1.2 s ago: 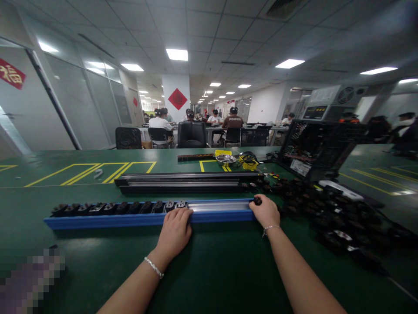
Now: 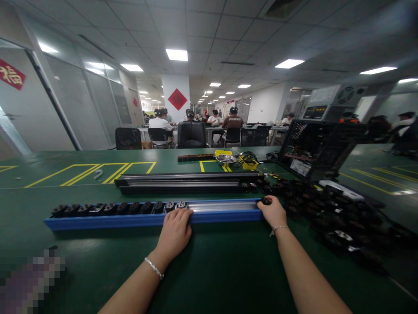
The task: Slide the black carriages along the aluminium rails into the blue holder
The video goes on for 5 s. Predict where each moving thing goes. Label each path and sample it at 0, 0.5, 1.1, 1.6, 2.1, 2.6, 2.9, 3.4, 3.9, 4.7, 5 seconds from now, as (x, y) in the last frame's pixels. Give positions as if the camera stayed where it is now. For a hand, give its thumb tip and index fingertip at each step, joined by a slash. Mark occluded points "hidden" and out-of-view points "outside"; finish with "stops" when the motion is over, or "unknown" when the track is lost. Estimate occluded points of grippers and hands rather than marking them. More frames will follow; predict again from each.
small black carriage: (266, 201) (269, 201) (273, 202) (273, 201) (288, 201) (286, 207) (280, 207) (279, 207) hidden hidden hidden
left hand: (187, 224)/(194, 213) (187, 224)/(194, 212) (187, 224)/(194, 212) (187, 224)/(194, 213) (187, 224)/(194, 212) (186, 225)/(194, 212) (187, 224)/(193, 211) (180, 218)/(178, 204) (180, 219)/(180, 204) stops
right hand: (260, 202)/(264, 198) (263, 202)/(266, 198) (266, 203)/(268, 200) (268, 202)/(267, 199) (279, 201)/(280, 196) (279, 208)/(279, 204) (276, 209)/(275, 203) (280, 211)/(275, 204) (257, 202)/(254, 193) (240, 206)/(234, 199) (240, 206)/(234, 199)

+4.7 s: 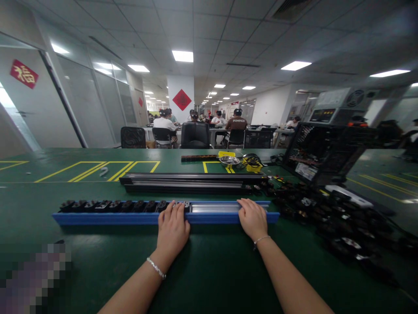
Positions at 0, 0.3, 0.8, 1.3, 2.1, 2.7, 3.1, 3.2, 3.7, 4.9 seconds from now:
small black carriage: (186, 207) (187, 207) (188, 207) (191, 207) (193, 207) (194, 207) (194, 207) (194, 207) (196, 207) (200, 206)
left hand: (184, 220)/(185, 204) (185, 220)/(185, 205) (185, 221)/(186, 205) (187, 222)/(188, 205) (188, 223)/(190, 205) (188, 223)/(192, 205) (188, 223)/(192, 205) (188, 223)/(192, 205) (190, 225)/(191, 207) (195, 228)/(197, 212)
right hand: (243, 209)/(237, 201) (243, 208)/(237, 201) (243, 208)/(237, 201) (243, 208)/(237, 201) (243, 208)/(237, 202) (243, 209)/(237, 202) (243, 208)/(237, 202) (243, 209)/(237, 202) (243, 209)/(237, 201) (222, 214)/(216, 206)

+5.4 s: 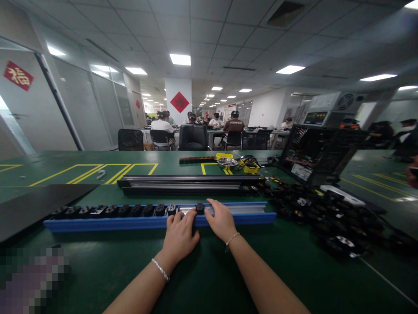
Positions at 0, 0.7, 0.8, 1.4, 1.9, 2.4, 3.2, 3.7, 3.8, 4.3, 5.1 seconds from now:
small black carriage: (200, 208) (202, 208) (202, 208) (203, 208) (204, 208) (206, 208) (208, 208) (209, 207) (210, 208) (212, 207) (219, 207)
right hand: (207, 211)/(206, 200) (200, 209)/(201, 204) (200, 210)/(201, 204) (201, 210)/(202, 204) (202, 210)/(203, 204) (205, 209)/(205, 205) (207, 209)/(210, 205) (208, 209)/(211, 205) (209, 209)/(211, 205) (212, 209)/(215, 205) (217, 209)/(219, 204)

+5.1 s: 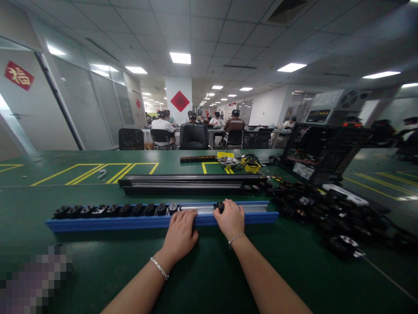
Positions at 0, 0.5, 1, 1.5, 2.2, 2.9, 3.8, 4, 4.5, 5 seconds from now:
small black carriage: (220, 207) (221, 207) (223, 206) (225, 206) (227, 207) (230, 207) (234, 206) (235, 207) stops
right hand: (219, 208)/(221, 204) (220, 209)/(222, 205) (223, 209)/(225, 203) (224, 209)/(224, 208) (226, 209)/(227, 206) (229, 209)/(230, 207) (233, 209)/(234, 204) (233, 209)/(234, 206) (235, 209)/(236, 205) (235, 208)/(237, 203)

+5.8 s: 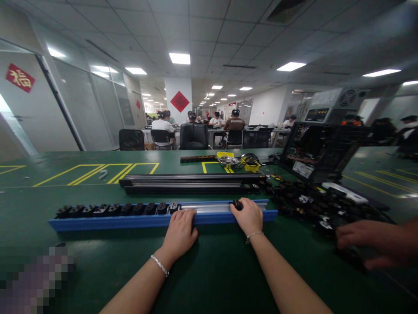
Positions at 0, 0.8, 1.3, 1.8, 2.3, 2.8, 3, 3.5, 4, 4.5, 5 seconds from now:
small black carriage: (238, 205) (240, 204) (242, 204) (244, 203) (246, 203) (247, 203) (247, 203) (249, 203) (253, 203) (256, 203) (258, 203)
right hand: (234, 205)/(237, 206) (238, 205)/(241, 203) (240, 205)/(242, 201) (242, 205)/(244, 200) (243, 205)/(244, 199) (245, 205)/(246, 198) (245, 205)/(247, 198) (248, 205)/(249, 198) (249, 205)/(252, 200) (252, 205)/(254, 200) (254, 205)/(256, 199)

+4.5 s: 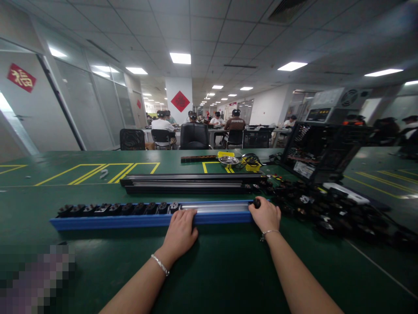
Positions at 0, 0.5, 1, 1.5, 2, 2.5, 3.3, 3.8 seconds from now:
small black carriage: (257, 203) (259, 203) (260, 202) (262, 203) (264, 203) (266, 202) (270, 203) (273, 203)
right hand: (253, 205)/(255, 199) (255, 205)/(257, 199) (256, 205)/(260, 198) (258, 204)/(261, 200) (260, 204)/(262, 200) (262, 205)/(265, 200) (267, 204)/(269, 198) (270, 204)/(272, 198)

